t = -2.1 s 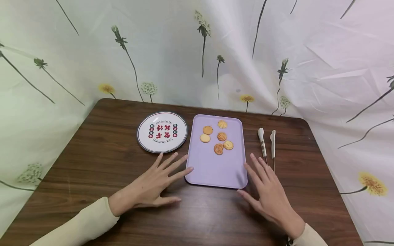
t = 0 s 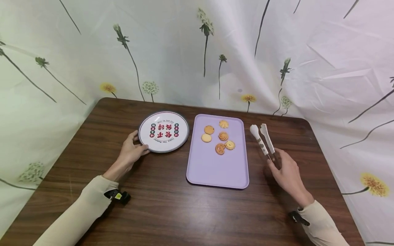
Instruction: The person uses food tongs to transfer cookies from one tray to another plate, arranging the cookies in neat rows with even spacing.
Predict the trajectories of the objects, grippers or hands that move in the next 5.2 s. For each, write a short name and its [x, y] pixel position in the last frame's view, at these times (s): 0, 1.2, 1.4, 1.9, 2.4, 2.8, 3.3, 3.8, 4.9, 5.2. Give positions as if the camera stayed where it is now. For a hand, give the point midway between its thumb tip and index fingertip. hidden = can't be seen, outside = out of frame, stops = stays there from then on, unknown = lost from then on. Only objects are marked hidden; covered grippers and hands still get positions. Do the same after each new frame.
white food tongs: [265, 143] [246, 154] [246, 154] [240, 145] [215, 137] [201, 132] [175, 130] [170, 132] [196, 128] [212, 134]
pale yellow ring cookie: [230, 145] [230, 144] [230, 143] [225, 134] [199, 129] [186, 125] [162, 125] [158, 127] stops
right hand: [263, 154] [248, 161] [248, 160] [241, 150] [215, 143] [201, 137] [178, 134] [173, 135] [199, 134] [215, 139]

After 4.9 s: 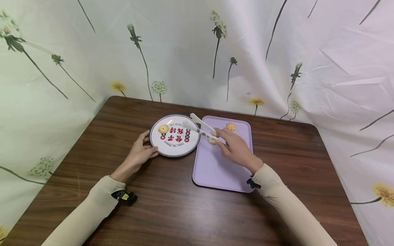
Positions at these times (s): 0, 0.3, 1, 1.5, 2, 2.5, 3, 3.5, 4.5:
white food tongs: [204, 129] [220, 135] [236, 154] [244, 158] [247, 159] [245, 158] [245, 157] [234, 147] [200, 135]
brown patterned cookie: [226, 151] [226, 151] [226, 151] [230, 149] [232, 148] [230, 147] [231, 145] [218, 137] [184, 129]
right hand: [206, 136] [222, 141] [238, 161] [247, 165] [250, 168] [247, 167] [248, 165] [235, 153] [201, 138]

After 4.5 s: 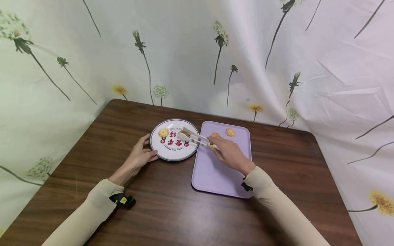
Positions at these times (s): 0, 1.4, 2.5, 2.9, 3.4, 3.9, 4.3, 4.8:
white food tongs: [199, 139] [218, 139] [241, 147] [243, 150] [244, 152] [244, 153] [244, 152] [242, 149]
right hand: [201, 143] [218, 144] [243, 154] [245, 157] [246, 158] [246, 160] [245, 159] [243, 156]

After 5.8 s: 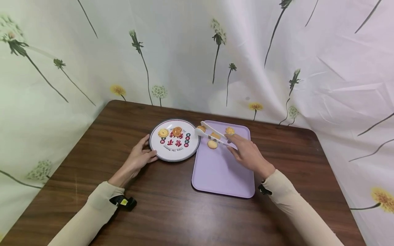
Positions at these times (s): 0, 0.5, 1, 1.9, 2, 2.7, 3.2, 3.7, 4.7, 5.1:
white food tongs: [217, 135] [205, 137] [202, 136] [208, 136] [211, 135] [239, 136] [243, 138] [243, 139] [242, 139] [238, 139]
orange swirl cookie: [201, 128] [191, 132] [189, 131] stops
right hand: [217, 141] [207, 141] [204, 141] [210, 141] [213, 140] [238, 141] [243, 143] [244, 144] [242, 145] [238, 145]

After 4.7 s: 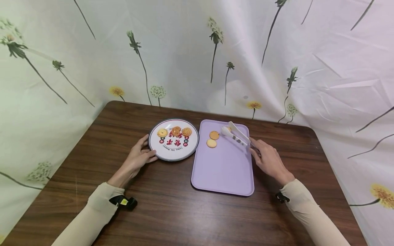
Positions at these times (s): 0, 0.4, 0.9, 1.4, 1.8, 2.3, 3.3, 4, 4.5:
white food tongs: [241, 137] [237, 137] [235, 136] [212, 135] [192, 139] [180, 140] [176, 146] [196, 135] [219, 142]
yellow flower-shaped cookie: [230, 128] [223, 127] [222, 125] [198, 127] [176, 132] [164, 136] [162, 141] stops
right hand: [241, 144] [237, 143] [236, 143] [214, 141] [195, 144] [181, 145] [179, 149] [200, 141] [220, 148]

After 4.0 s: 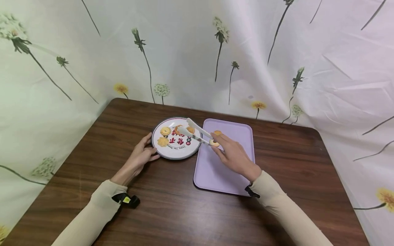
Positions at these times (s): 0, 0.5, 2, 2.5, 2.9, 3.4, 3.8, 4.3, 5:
white food tongs: [199, 134] [222, 142] [229, 151] [229, 151] [230, 147] [213, 145] [198, 144] [190, 143] [207, 138]
pale flat round cookie: [214, 143] [214, 143] [213, 142] [213, 143] [214, 138] [198, 138] [183, 139] [178, 139] [177, 140]
right hand: [203, 140] [223, 148] [228, 156] [228, 157] [230, 153] [214, 150] [199, 148] [193, 148] [208, 143]

